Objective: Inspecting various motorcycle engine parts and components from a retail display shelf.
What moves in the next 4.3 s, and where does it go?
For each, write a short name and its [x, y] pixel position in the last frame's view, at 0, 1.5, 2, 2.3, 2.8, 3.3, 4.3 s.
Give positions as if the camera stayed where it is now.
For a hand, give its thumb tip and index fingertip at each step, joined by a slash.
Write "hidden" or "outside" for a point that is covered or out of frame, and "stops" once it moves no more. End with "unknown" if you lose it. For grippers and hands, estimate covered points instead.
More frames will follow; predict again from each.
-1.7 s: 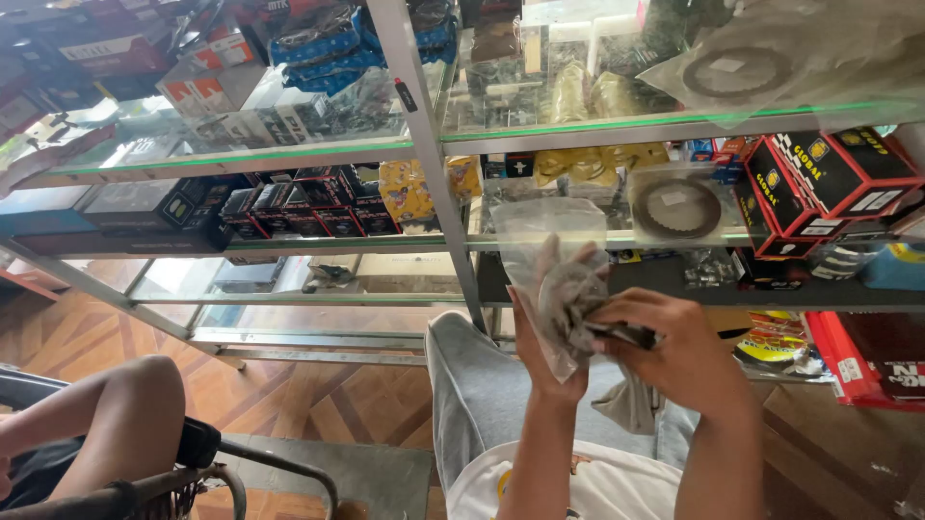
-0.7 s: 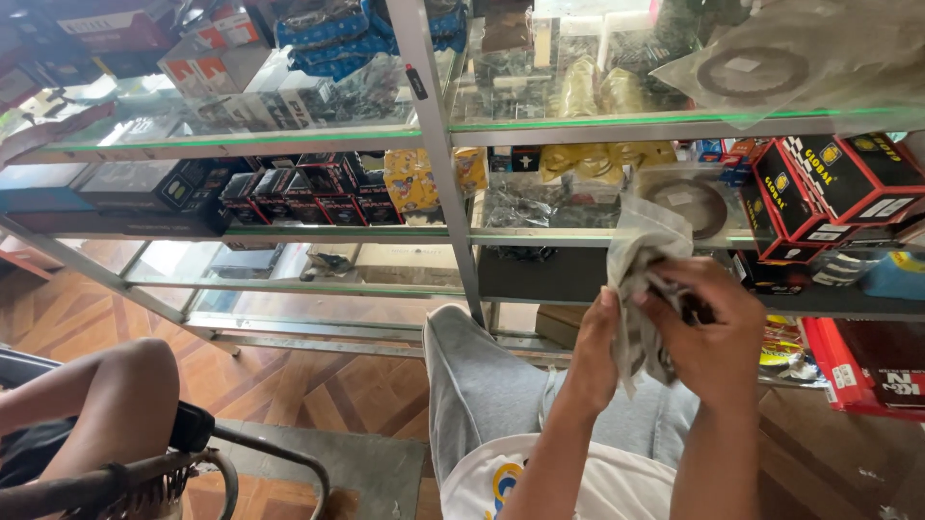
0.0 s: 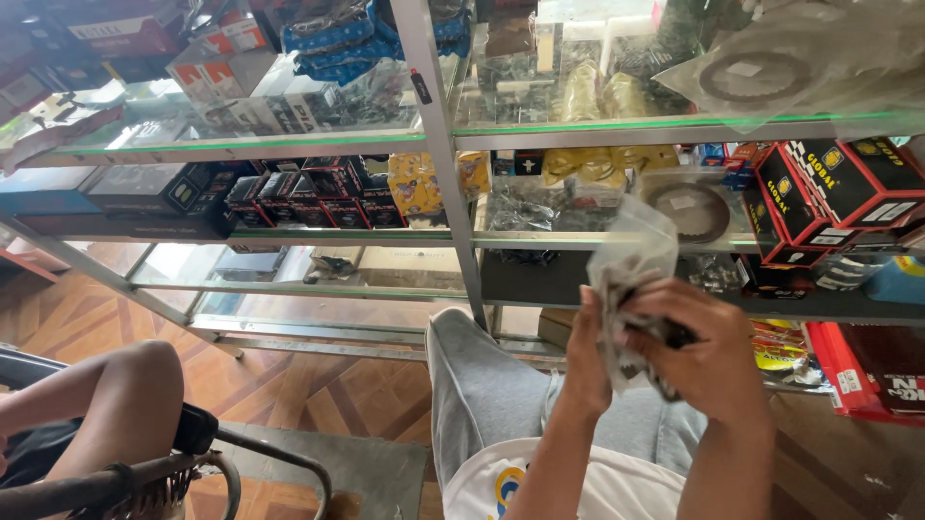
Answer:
grey wiping cloth: [639, 318] [646, 353] [619, 336] [648, 296] [639, 333] [605, 334] [635, 362]
clutch plate in clear bag: [630, 289] [592, 300] [586, 293] [630, 289] [593, 295] [568, 285] [559, 291]
left hand: [584, 291]/[643, 283] [550, 287]/[599, 251] [542, 281]/[595, 248] [600, 290]/[637, 275] [560, 284]/[613, 262] [519, 284]/[581, 250] [564, 336]/[501, 286]
right hand: [614, 339]/[622, 317] [617, 333]/[624, 308] [606, 352]/[606, 338] [631, 278]/[642, 268] [613, 306]/[624, 291] [592, 354]/[597, 343] [611, 293]/[618, 321]

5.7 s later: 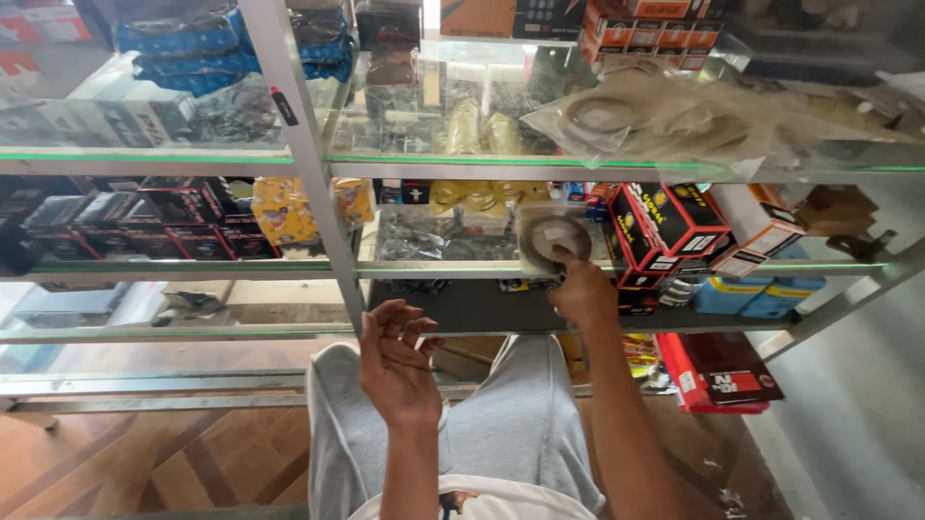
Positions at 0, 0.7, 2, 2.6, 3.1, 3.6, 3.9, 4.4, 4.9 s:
grey wiping cloth: [564, 296] [571, 316] [500, 370] [439, 330] [477, 323] [493, 345] [467, 367] [523, 314] [534, 361]
clutch plate in clear bag: [556, 241] [552, 241] [424, 334] [414, 334] [462, 341] [456, 349] [462, 344] [503, 358] [495, 356]
left hand: [363, 319]/[398, 306] [359, 318]/[394, 304] [377, 339]/[410, 285] [373, 349]/[410, 277] [428, 345]/[470, 311] [421, 360]/[465, 284] [420, 347]/[466, 276] [477, 348]/[520, 329] [465, 345]/[517, 328]
right hand: [559, 291]/[554, 249] [573, 250]/[571, 248] [481, 356]/[482, 339] [422, 337]/[423, 319] [483, 329]/[464, 301] [482, 331]/[479, 312] [461, 406]/[457, 389] [509, 319]/[517, 302] [525, 324]/[526, 307]

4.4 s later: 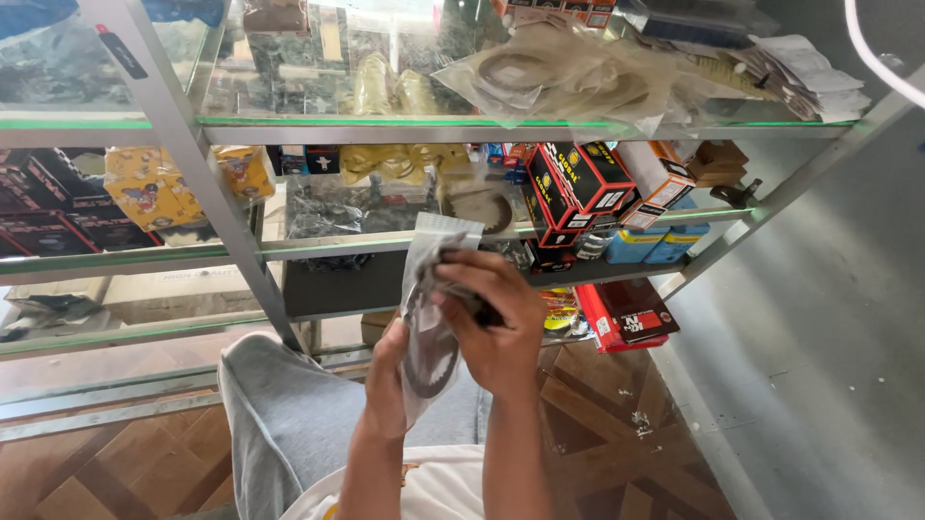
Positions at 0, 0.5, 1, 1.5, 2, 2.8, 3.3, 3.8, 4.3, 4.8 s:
grey wiping cloth: [448, 282] [463, 329] [412, 362] [460, 310] [473, 325] [436, 304] [451, 295] [457, 316] [449, 364] [414, 328]
clutch plate in clear bag: [431, 329] [422, 329] [393, 316] [439, 330] [439, 328] [431, 322] [440, 325] [432, 335] [400, 325] [410, 316]
left hand: [403, 322]/[447, 297] [390, 320]/[444, 296] [343, 306]/[389, 247] [413, 310]/[463, 315] [416, 312]/[463, 298] [391, 303]/[438, 293] [415, 312]/[454, 288] [406, 323]/[447, 282] [355, 321]/[406, 289] [369, 318]/[417, 257]
right hand: [434, 288]/[440, 270] [451, 292]/[451, 274] [404, 386]/[397, 385] [439, 317]/[445, 299] [464, 276]/[472, 263] [425, 327]/[426, 309] [445, 293]/[451, 279] [444, 294]/[450, 283] [421, 331]/[421, 319] [391, 360]/[399, 332]

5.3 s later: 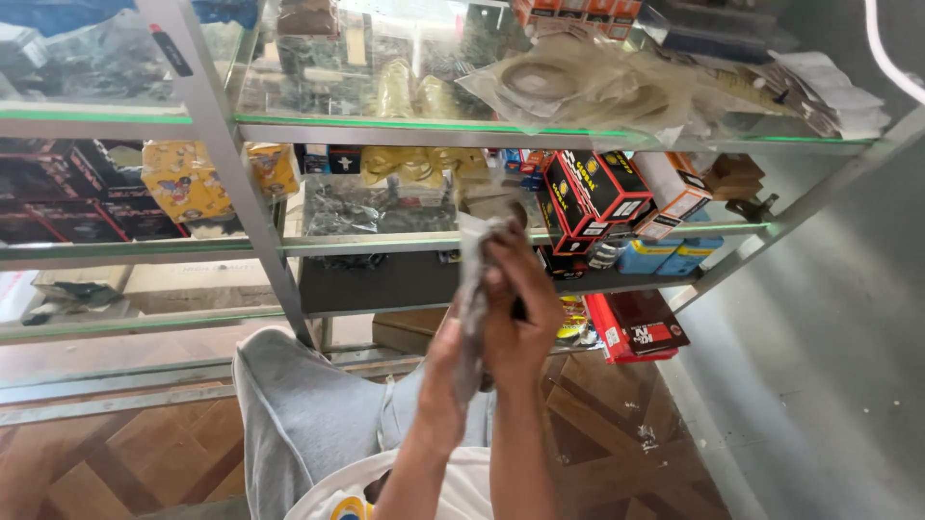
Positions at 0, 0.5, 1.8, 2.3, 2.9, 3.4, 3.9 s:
grey wiping cloth: [499, 282] [382, 322] [461, 337] [418, 339] [432, 337] [475, 289] [494, 288]
clutch plate in clear bag: [471, 311] [381, 299] [426, 304] [412, 297] [416, 300] [443, 324] [460, 324]
left hand: [458, 330]/[487, 279] [332, 346]/[355, 274] [411, 331]/[450, 295] [386, 351]/[428, 292] [401, 378]/[443, 315] [408, 374]/[429, 262] [437, 386]/[446, 267]
right hand: [495, 266]/[491, 248] [390, 392]/[352, 334] [459, 299]/[436, 244] [439, 376]/[405, 281] [435, 357]/[418, 317] [467, 285]/[467, 261] [483, 277]/[486, 261]

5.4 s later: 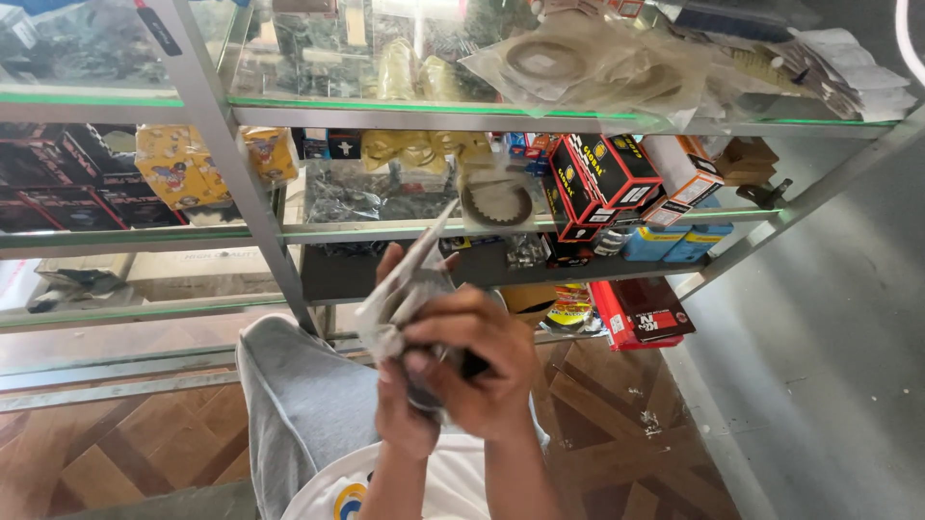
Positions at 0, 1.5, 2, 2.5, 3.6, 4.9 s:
grey wiping cloth: [426, 344] [445, 375] [464, 387] [503, 216] [511, 287] [362, 270]
clutch plate in clear bag: [405, 311] [372, 328] [326, 315] [533, 47] [551, 53] [551, 53]
clutch plate in clear bag: [496, 199] [496, 199] [496, 199] [496, 199] [499, 202] [345, 245]
left hand: [394, 370]/[394, 259] [314, 362]/[331, 254] [293, 345]/[290, 273] [306, 308]/[301, 266] [334, 283]/[344, 255] [295, 329]/[351, 240]
right hand: [411, 357]/[409, 334] [410, 357]/[407, 340] [398, 387]/[389, 338] [564, 89]/[552, 106] [515, 231]/[515, 227] [355, 316]/[346, 274]

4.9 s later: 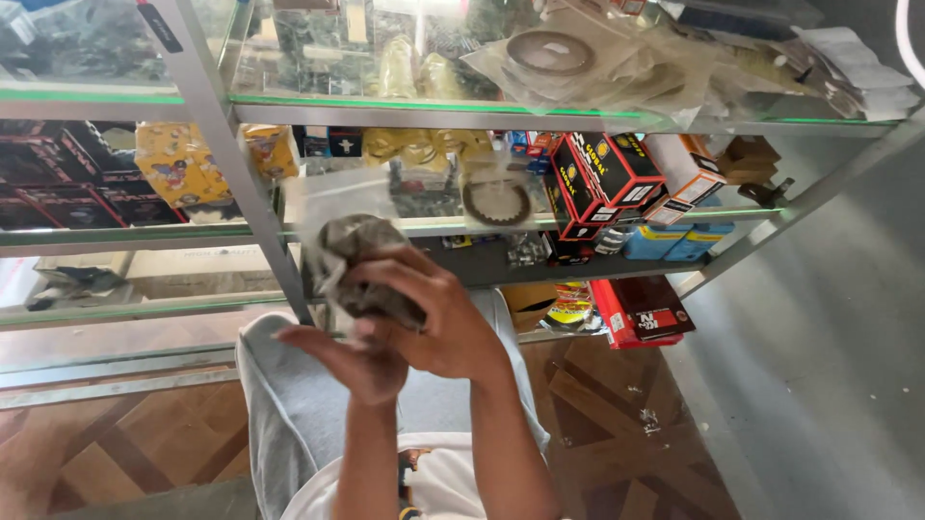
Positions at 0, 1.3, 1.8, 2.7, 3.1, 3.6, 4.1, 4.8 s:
grey wiping cloth: [361, 272] [507, 311] [512, 322] [524, 347] [525, 330] [518, 318] [523, 333] [500, 360]
clutch plate in clear bag: [344, 246] [494, 307] [493, 306] [498, 312] [504, 314] [495, 308] [491, 299] [472, 310]
left hand: [294, 330]/[350, 240] [454, 395]/[473, 272] [461, 410]/[480, 274] [463, 425]/[486, 277] [455, 418]/[491, 280] [454, 424]/[480, 284] [465, 396]/[483, 269] [439, 406]/[455, 270]
right hand: [355, 318]/[346, 275] [489, 297]/[491, 310] [493, 302]/[493, 310] [482, 318]/[495, 318] [497, 303]/[506, 303] [489, 297]/[499, 301] [495, 305]/[496, 296] [467, 350]/[474, 331]

